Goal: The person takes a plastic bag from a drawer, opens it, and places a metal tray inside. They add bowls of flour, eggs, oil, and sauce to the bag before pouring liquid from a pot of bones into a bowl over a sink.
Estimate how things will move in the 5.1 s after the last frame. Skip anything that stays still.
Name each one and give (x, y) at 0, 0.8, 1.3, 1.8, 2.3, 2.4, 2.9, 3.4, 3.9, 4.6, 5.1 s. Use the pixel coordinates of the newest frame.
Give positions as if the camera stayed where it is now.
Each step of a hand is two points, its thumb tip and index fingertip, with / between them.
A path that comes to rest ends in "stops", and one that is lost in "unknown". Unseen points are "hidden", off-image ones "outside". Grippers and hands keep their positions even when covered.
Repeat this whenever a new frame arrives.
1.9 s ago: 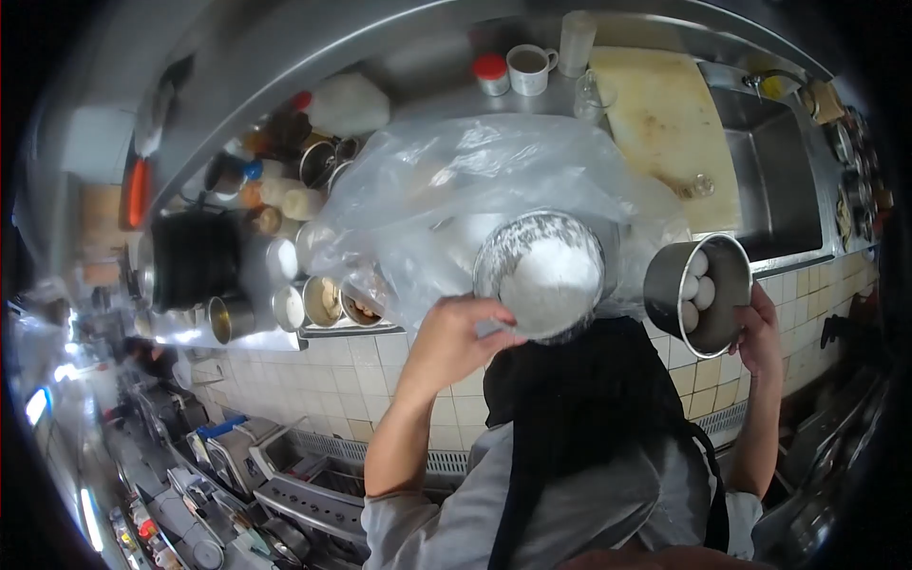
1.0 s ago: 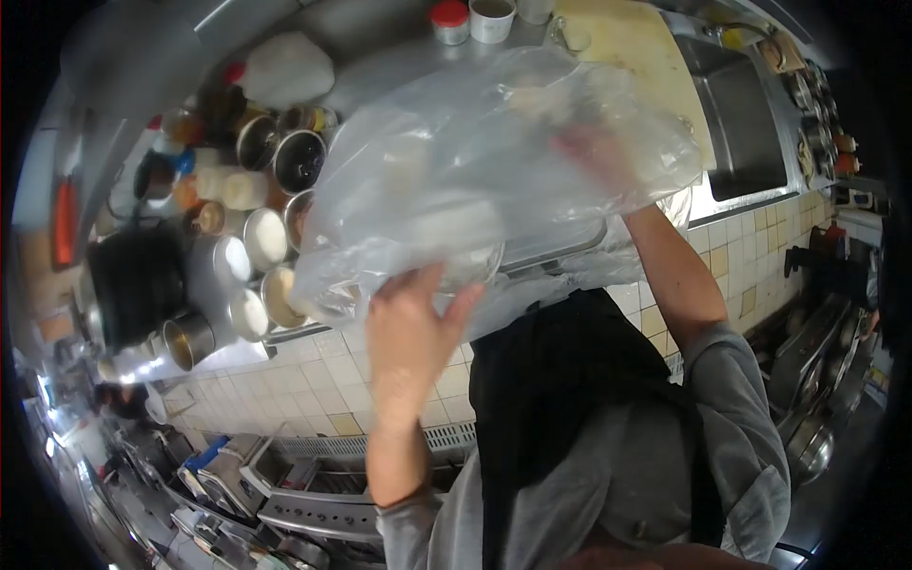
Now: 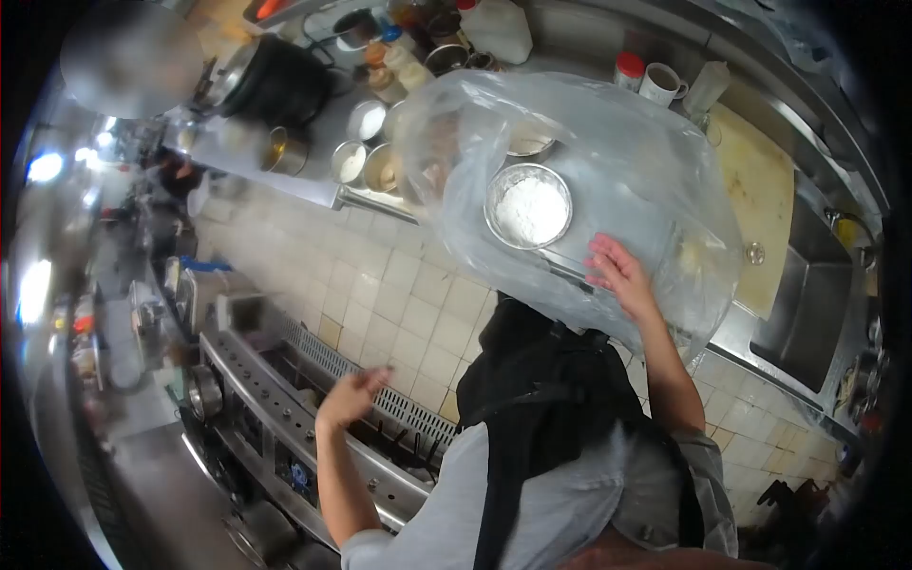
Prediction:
steel pot of yellow oil: (285, 150) (285, 150) (275, 153) (252, 178) (398, 246) (476, 261) (631, 249) stops
large clear plastic bag: (570, 207) (504, 168) (526, 168) (554, 204) (593, 213) (595, 213) (582, 204) stops
left hand: (387, 368)/(384, 370) (286, 164)/(266, 167) (281, 162)/(272, 172) (248, 202)/(237, 205) (357, 307)/(333, 281) (428, 321)/(410, 291) (597, 281)/(592, 261) (581, 280)/(589, 240) (250, 201)/(252, 193) (245, 144)/(257, 145) (248, 151)/(254, 149)
right hand: (599, 257)/(596, 237) (519, 206)/(533, 210) (576, 250)/(588, 245) (606, 285)/(610, 274) (646, 376)/(645, 363) (650, 392)/(650, 378) (639, 436)/(641, 424) (620, 401)/(619, 390) (544, 345)/(546, 343) (417, 265)/(429, 263) (409, 284)/(423, 283)

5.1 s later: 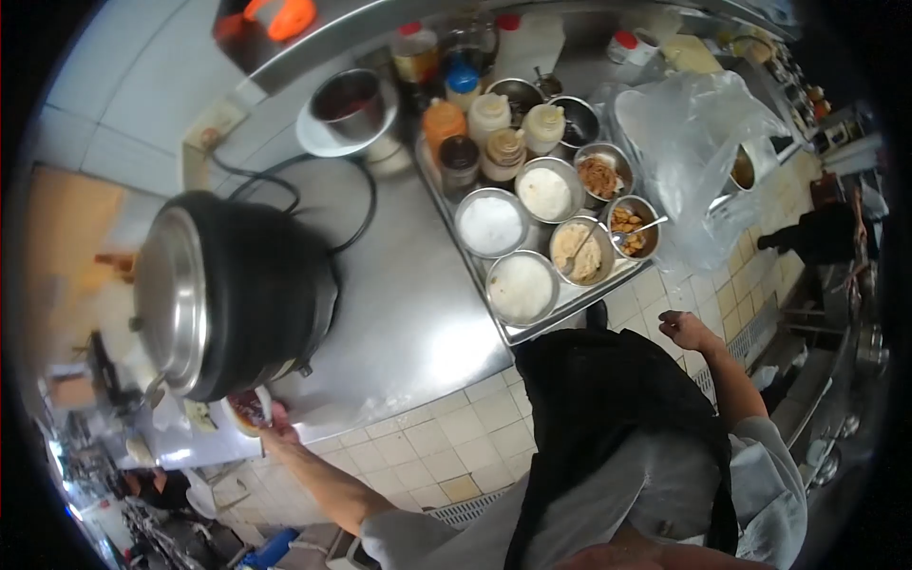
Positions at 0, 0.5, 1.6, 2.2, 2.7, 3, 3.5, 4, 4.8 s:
white bowl of brown sauce with spoon: (249, 408) (344, 461) (820, 193) (751, 67) (691, 52) (706, 49) stops
small clear glass: (749, 113) (749, 113) (749, 113) (749, 113) (749, 113) (749, 113) (761, 129) (779, 154) hidden
left hand: (258, 416)/(260, 407) (360, 486)/(351, 475) (816, 192)/(812, 188) (755, 76)/(748, 68) (700, 62)/(689, 53) (724, 62)/(709, 58) (770, 118)/(767, 114) (788, 160)/(783, 143) (741, 170)/(735, 152)
right hand: (663, 329)/(662, 318) (664, 312)/(661, 305) (727, 342)/(723, 342) (737, 334)/(732, 337) (748, 311)/(744, 314) (766, 277)/(762, 280) (757, 298)/(754, 300) (770, 277)/(766, 276) (763, 311)/(757, 315)

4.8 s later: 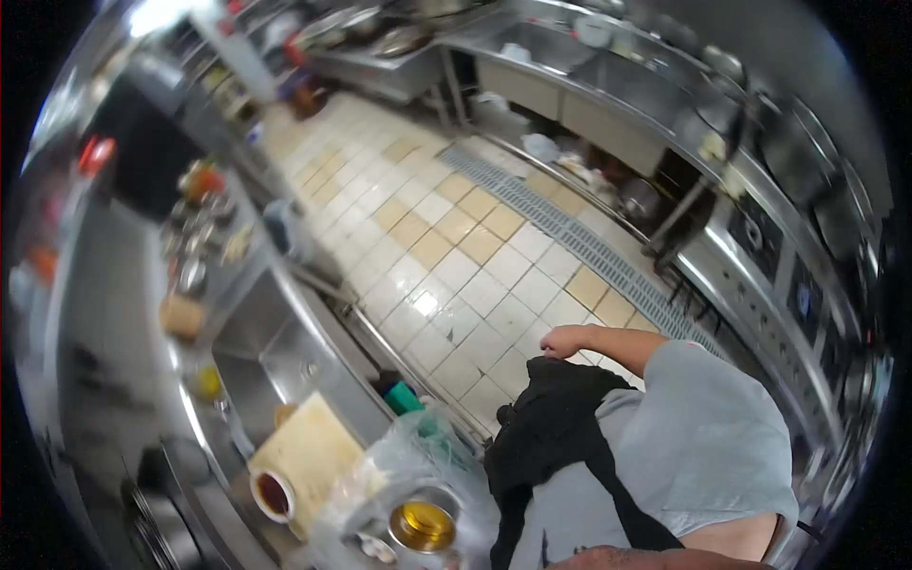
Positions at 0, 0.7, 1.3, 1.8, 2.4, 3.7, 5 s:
left hand: (451, 560)/(427, 555) (463, 449)/(449, 415) (542, 383)/(533, 384) (221, 524)/(217, 519) (191, 514)/(191, 524) (139, 498)/(133, 508) (149, 556)/outside
right hand: (547, 357)/(549, 353) (656, 381)/(655, 373) (625, 308)/(620, 304) (486, 259)/(479, 257) (408, 253)/(403, 256) (197, 373)/(192, 382) (117, 466)/(101, 474)

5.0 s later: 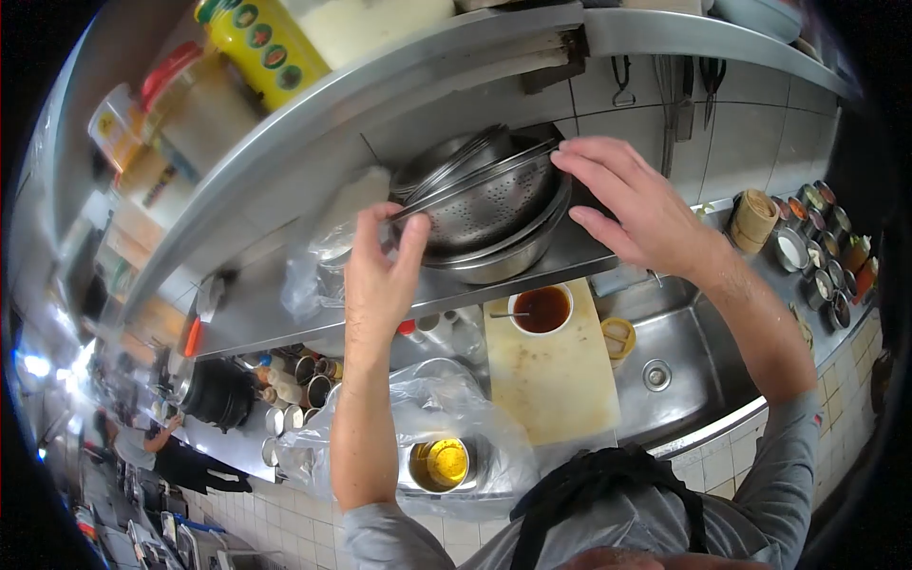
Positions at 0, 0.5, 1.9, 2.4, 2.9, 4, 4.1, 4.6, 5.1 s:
stack of steel bowls nested in a colander: (477, 188) (461, 190) (391, 213) (353, 217) (317, 256) (320, 283) (356, 243) (494, 168) (498, 178)
wide perforated steel bowl: (496, 251) (496, 251) (503, 216) (495, 195) (485, 178) (622, 306) (651, 337) (679, 377) (627, 384)
left hand: (417, 220)/(398, 214) (439, 239)/(394, 212) (369, 277)/(340, 273) (328, 286)/(302, 282) (275, 339)/(254, 335) (300, 371)/(266, 363) (331, 332)/(298, 323) (472, 194)/(446, 193) (489, 250)/(425, 195)
right hand: (587, 210)/(565, 160) (535, 191)/(518, 147) (529, 271)/(526, 254) (532, 263)/(529, 224) (507, 218)/(509, 208) (702, 429)/(705, 425) (713, 449)/(714, 444) (704, 471)/(698, 460) (669, 472)/(654, 464)

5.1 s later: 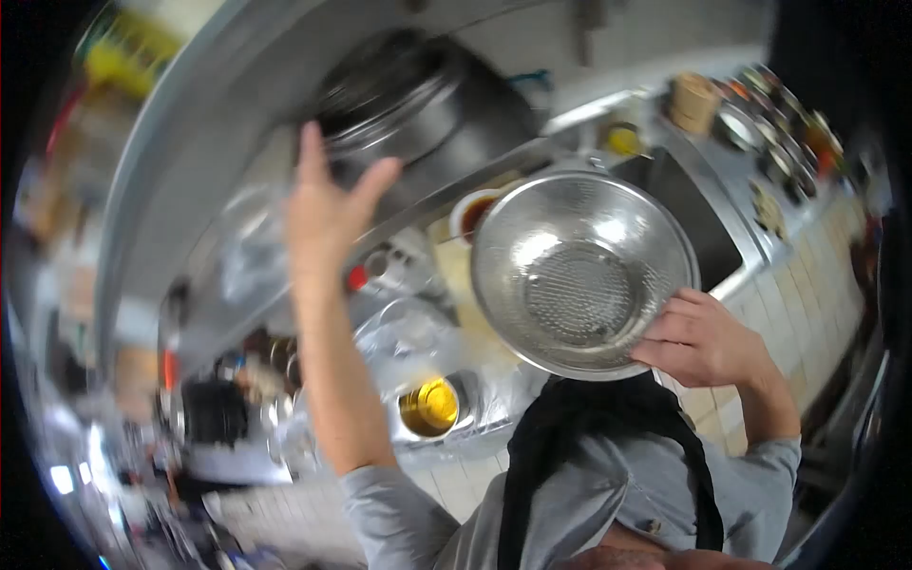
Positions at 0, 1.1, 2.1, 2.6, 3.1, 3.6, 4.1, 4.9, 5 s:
wide perforated steel bowl: (584, 275) outside outside hidden outside stops
left hand: (389, 167)/(313, 135) outside outside unknown
right hand: (658, 365)/(638, 359) (653, 535)/(652, 540) outside outside outside outside outside outside outside

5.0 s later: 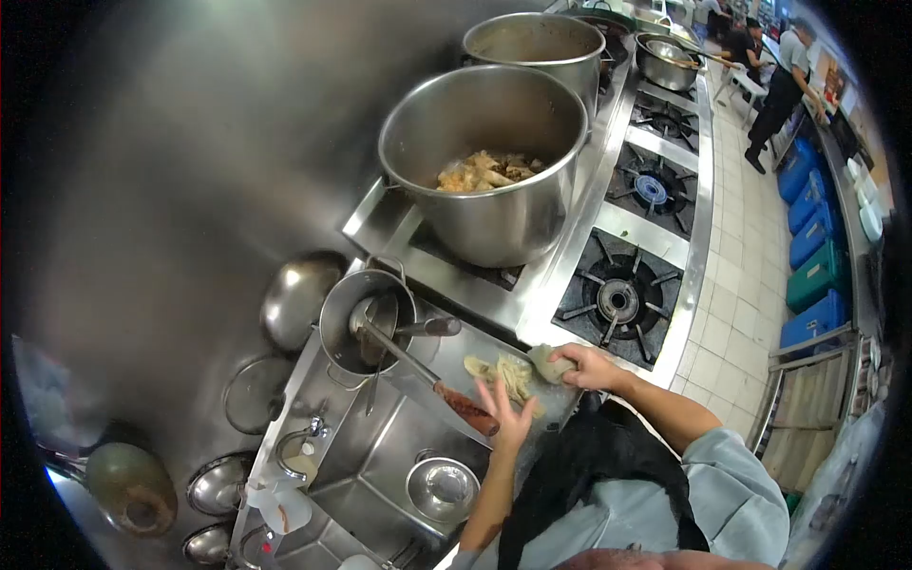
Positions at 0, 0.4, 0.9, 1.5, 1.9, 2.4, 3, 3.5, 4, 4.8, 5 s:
pale yellow cloth: (551, 363) (485, 388) (485, 388) (485, 388) (485, 388) (485, 388) (485, 388) (485, 388) (485, 388) hidden hidden
large steel stockpot of bones: (484, 161) (484, 161) (478, 155) (469, 166) (488, 166) (541, 186) (625, 231) (670, 294) (624, 366) (566, 465) (512, 481)
left hand: (528, 400)/(497, 377) (479, 401)/(462, 383) (520, 449)/(506, 439) (546, 387)/(533, 382) (463, 252)/(449, 243) (422, 178)/(446, 173) (549, 246)/(524, 208) (616, 379)/(583, 339) (539, 453)/(513, 421) (483, 561)/(457, 537) (442, 552)/(427, 529)
right hand: (567, 378)/(552, 359) (564, 342)/(559, 312) (611, 117)/(599, 124) (583, 108)/(576, 113) (601, 122)/(598, 127) (661, 166)/(657, 174) (745, 205)/(738, 201) (779, 235)/(765, 231) (761, 296)/(742, 299) (703, 436)/(683, 454) (634, 495)/(613, 514)

